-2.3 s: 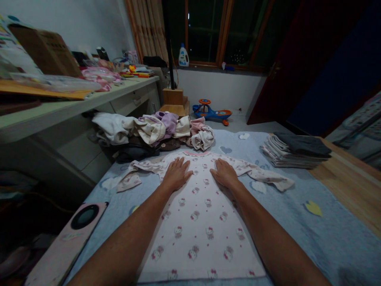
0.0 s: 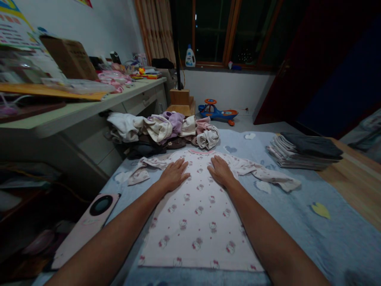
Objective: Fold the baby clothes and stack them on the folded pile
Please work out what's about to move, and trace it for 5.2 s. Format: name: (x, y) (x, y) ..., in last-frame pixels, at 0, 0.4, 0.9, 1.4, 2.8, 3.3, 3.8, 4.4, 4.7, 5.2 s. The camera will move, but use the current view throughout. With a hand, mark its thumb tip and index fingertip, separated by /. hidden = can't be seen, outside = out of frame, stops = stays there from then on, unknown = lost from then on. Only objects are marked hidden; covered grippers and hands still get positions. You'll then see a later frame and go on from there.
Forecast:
left hand: (188, 174)/(187, 164) (181, 180)/(182, 171) (170, 172)/(170, 167) (149, 170)/(143, 162) (171, 176)/(164, 180) (171, 193)/(166, 195) (160, 224)/(153, 226) (159, 227)/(156, 229) (162, 232)/(166, 228) (172, 234)/(177, 232)
right hand: (209, 167)/(211, 160) (209, 168)/(209, 163) (199, 185)/(198, 173) (200, 185)/(199, 172) (212, 174)/(208, 172) (217, 174)/(215, 170) unknown

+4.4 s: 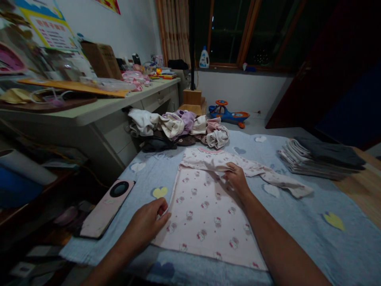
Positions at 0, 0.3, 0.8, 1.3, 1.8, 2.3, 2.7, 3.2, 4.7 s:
pale pink Hello Kitty long-sleeve baby shirt: (208, 196) (209, 196) (213, 197) (216, 197) (216, 197) (216, 198) stops
left hand: (168, 214)/(165, 215) (171, 218)/(174, 215) (180, 222)/(184, 220) (198, 227)/(197, 223) (200, 172)/(199, 163) (199, 160)/(199, 154) (199, 158)/(200, 154) (194, 151)/(196, 150) (204, 158)/(205, 158)
right hand: (224, 171)/(223, 171) (231, 163)/(231, 166) (247, 154)/(242, 154) (254, 154)/(250, 154) (254, 156)/(253, 157) (254, 158)/(254, 158) (256, 159)/(255, 159) (256, 160)/(255, 161) (258, 171)/(256, 171)

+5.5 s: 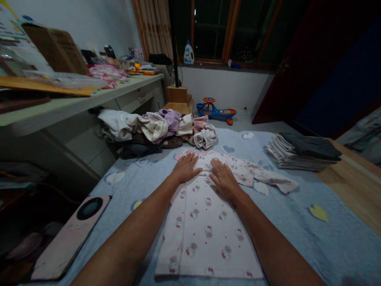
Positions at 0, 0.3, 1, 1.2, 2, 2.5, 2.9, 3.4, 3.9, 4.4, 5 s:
left hand: (201, 169)/(198, 158) (197, 163)/(197, 157) (193, 165)/(198, 164) (197, 170)/(199, 160) (197, 165)/(196, 157) (195, 165)/(194, 157) (195, 165)/(194, 157) (189, 162)/(191, 159) (190, 162)/(192, 158) (189, 163)/(191, 162) (181, 179)/(188, 172)
right hand: (211, 175)/(210, 163) (217, 176)/(222, 166) (214, 174)/(212, 174) (213, 176)/(213, 179) (213, 175)/(212, 164) (222, 174)/(232, 165) (225, 174)/(231, 164) (216, 177)/(213, 169) (194, 187)/(188, 186) (188, 191)/(185, 192) (188, 188)/(184, 185)

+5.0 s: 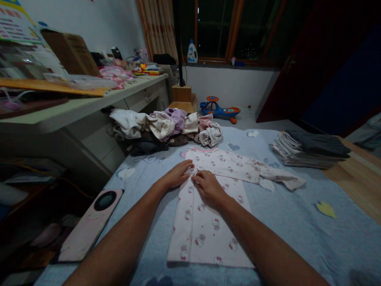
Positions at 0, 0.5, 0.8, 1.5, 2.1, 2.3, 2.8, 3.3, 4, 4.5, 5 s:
left hand: (188, 176)/(194, 168) (187, 176)/(194, 174) (187, 176)/(194, 175) (187, 176)/(195, 172) (189, 164)/(193, 157) (192, 160)/(193, 153) (192, 166)/(193, 157) (188, 190)/(192, 178) (186, 214)/(193, 199) (190, 239)/(192, 207) (187, 188)/(192, 180)
right hand: (195, 184)/(191, 181) (195, 183)/(191, 179) (197, 183)/(192, 177) (194, 186)/(189, 185) (191, 192)/(189, 190) (190, 195)/(190, 194) (186, 217)/(187, 201) (191, 208)/(190, 203) (193, 202)/(189, 195) (194, 199)/(188, 193) (197, 195)/(191, 186)

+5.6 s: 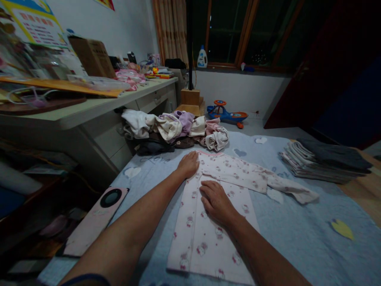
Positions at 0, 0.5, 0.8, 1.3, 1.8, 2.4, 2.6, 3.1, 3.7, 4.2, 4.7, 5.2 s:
left hand: (198, 162)/(198, 154) (196, 158)/(196, 153) (203, 168)/(200, 158) (201, 162)/(201, 155) (205, 170)/(204, 161) (203, 168)/(206, 165) (200, 163)/(205, 160) (200, 162)/(204, 158) (201, 164)/(204, 157) (202, 164)/(205, 159) (207, 169)/(207, 161) (207, 169)/(207, 161)
right hand: (204, 198)/(198, 192) (211, 188)/(205, 183) (236, 173)/(230, 167) (253, 177)/(252, 173) (253, 173)/(252, 172) (228, 179)/(229, 178) (210, 195)/(211, 193) (202, 221)/(195, 213) (200, 225)/(194, 221) (210, 195)/(208, 198) (221, 183)/(220, 179) (219, 177)/(216, 176)

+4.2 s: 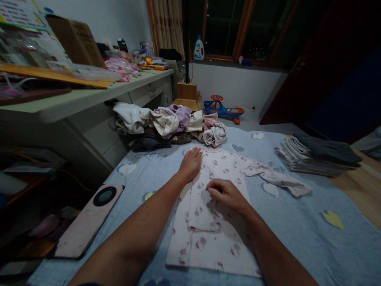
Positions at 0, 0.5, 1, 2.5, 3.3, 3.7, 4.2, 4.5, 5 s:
left hand: (200, 160)/(203, 155) (205, 165)/(205, 157) (205, 165)/(205, 157) (202, 164)/(202, 156) (206, 169)/(203, 157) stops
right hand: (209, 191)/(207, 194) (219, 179)/(218, 175) (217, 173)/(214, 172) (220, 171)/(215, 171) (219, 171)/(216, 171) (223, 171)/(217, 167) (216, 170)/(214, 168) (213, 170)/(212, 171) (214, 169)/(212, 167)

